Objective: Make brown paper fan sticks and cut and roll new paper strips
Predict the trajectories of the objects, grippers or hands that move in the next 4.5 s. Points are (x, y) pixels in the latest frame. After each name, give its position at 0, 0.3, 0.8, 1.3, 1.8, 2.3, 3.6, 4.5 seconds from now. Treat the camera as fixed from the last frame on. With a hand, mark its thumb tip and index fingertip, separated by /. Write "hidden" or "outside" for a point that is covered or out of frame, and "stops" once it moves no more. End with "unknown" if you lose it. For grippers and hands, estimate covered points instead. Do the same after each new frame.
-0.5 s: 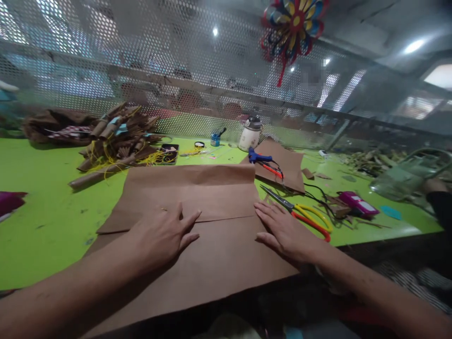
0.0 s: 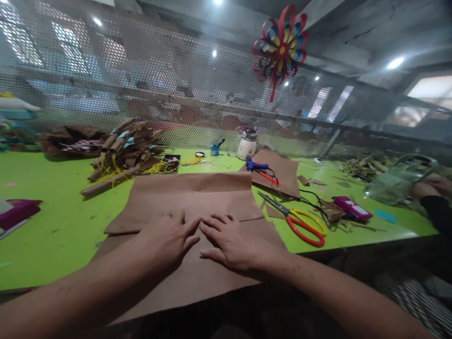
orange and black utility knife: (268, 176) (268, 176) (268, 176) (268, 176) (268, 176) (268, 176) (265, 175) (277, 193)
left hand: (198, 237)/(201, 223) (200, 247)/(201, 233) (175, 262)/(169, 232) (129, 263)/(117, 247) (172, 228)/(156, 229) (216, 200)/(209, 203) (212, 203)/(216, 198) (215, 202)/(219, 198)
right hand: (201, 258)/(199, 228) (200, 259)/(197, 227) (256, 239)/(257, 219) (259, 234)/(263, 221) (259, 231)/(261, 221) (301, 209)/(299, 212) (268, 179)/(270, 180) (288, 201)/(284, 197)

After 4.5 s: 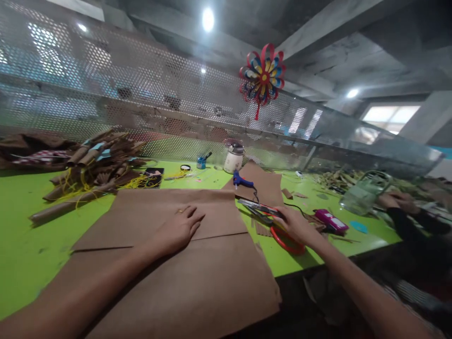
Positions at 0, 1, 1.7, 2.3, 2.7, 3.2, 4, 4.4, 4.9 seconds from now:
orange and black utility knife: (265, 211) (266, 223) (265, 231) (263, 230) (266, 234) (267, 236) (264, 242) stops
right hand: (275, 219)/(271, 214) (270, 226)/(265, 220) (274, 235)/(267, 228) (272, 234)/(266, 228) (278, 238)/(269, 232) (279, 240)/(270, 234) (275, 248)/(270, 242) (270, 247)/(266, 241) (275, 252)/(270, 244)

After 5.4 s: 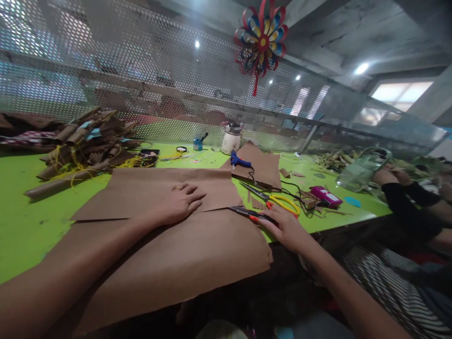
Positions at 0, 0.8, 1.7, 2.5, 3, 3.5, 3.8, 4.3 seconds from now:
orange and black utility knife: (251, 215) (242, 215) (226, 216) (217, 218) (212, 217) (210, 221) (210, 222) (204, 219)
left hand: (201, 202)/(205, 194) (201, 202)/(206, 193) (199, 201)/(205, 192) (198, 200)/(205, 192) (197, 201)/(205, 191) (197, 201)/(205, 192) (195, 201)/(204, 191) (197, 194)/(201, 185)
right hand: (261, 221)/(257, 214) (251, 219)/(249, 217) (235, 222)/(234, 217) (225, 224)/(226, 221) (219, 222)/(220, 221) (217, 227)/(217, 222) (217, 228)/(217, 222) (210, 226)/(214, 222)

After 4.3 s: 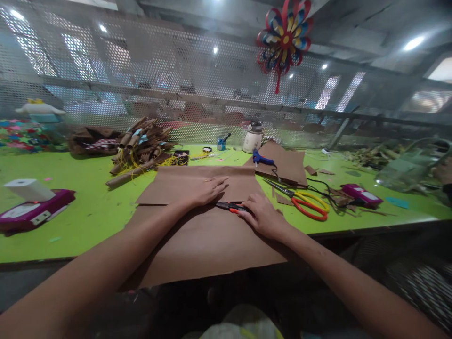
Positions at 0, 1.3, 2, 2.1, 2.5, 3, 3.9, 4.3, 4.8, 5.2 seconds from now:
orange and black utility knife: (233, 207) (225, 211) (213, 214) (212, 213) (200, 214) (190, 213) (163, 213) (160, 214) (178, 241) (267, 173)
right hand: (239, 213)/(242, 211) (235, 217)/(237, 213) (221, 216)/(219, 213) (219, 217)/(218, 214) (208, 217)/(211, 216) (194, 217)/(200, 216) (170, 219)/(177, 216) (165, 220)/(173, 216) (198, 247)/(198, 239) (278, 183)/(276, 175)

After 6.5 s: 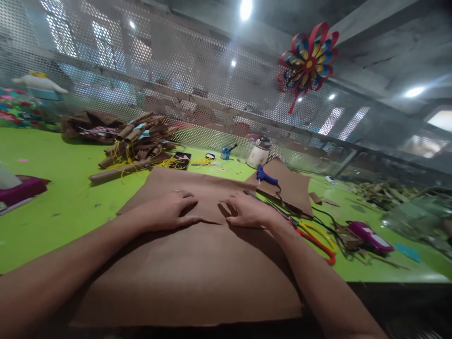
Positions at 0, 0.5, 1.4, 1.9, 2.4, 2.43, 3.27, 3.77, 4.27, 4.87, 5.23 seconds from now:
folded brown paper strip: (201, 198) (202, 188) (274, 113) outside outside outside (192, 256) (189, 244) (198, 247) (193, 250) (191, 252)
large brown paper sheet: (196, 268) (196, 268) (196, 268) (203, 243) (209, 232) (208, 232) (205, 194) (210, 204) (201, 215) (192, 257) (193, 253)
light blue paper sheets: hidden hidden hidden hidden hidden hidden (195, 230) (154, 286) (171, 279) (176, 275) (178, 273)
left hand: (200, 219)/(198, 206) (194, 199)/(190, 199) (165, 326)/(200, 257) (177, 267)/(181, 260) (184, 236)/(168, 252) (184, 236)/(167, 252) (185, 180)/(186, 185) (188, 189)/(185, 197) (171, 235)/(188, 228) (157, 294)/(186, 281) (147, 297)/(183, 276)
right hand: (228, 221)/(219, 206) (223, 202)/(219, 202) (273, 163)/(266, 158) (413, 197)/(403, 169) unknown

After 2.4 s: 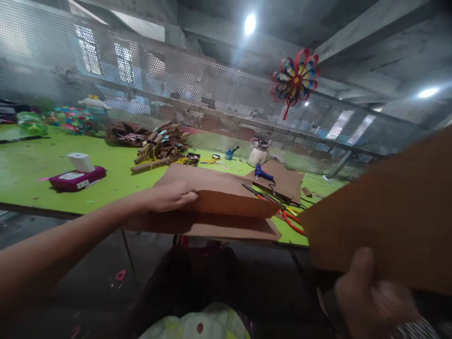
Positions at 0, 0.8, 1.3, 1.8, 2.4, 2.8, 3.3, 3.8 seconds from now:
folded brown paper strip: (385, 217) (200, 221) (198, 214) (205, 216) (202, 216) (200, 215) stops
large brown paper sheet: (212, 201) (210, 178) (213, 184) (207, 191) (202, 216) (202, 216) (204, 201) (204, 192)
light blue paper sheets: hidden (204, 199) (179, 228) (188, 228) (191, 227) (192, 227) stops
left hand: (197, 197)/(187, 208) (197, 166)/(198, 170) (199, 171)/(197, 177) (189, 197)/(199, 198) (182, 227)/(198, 228) (177, 228)/(196, 225) (158, 188)/(154, 193) (158, 174)/(155, 178)
right hand: (345, 254)/(360, 236) (232, 235)/(221, 226) (214, 235)/(210, 222) (232, 236)/(230, 222) (282, 249)/(273, 222) (273, 233)/(263, 229) (266, 209)/(271, 220) (264, 197)/(271, 207)

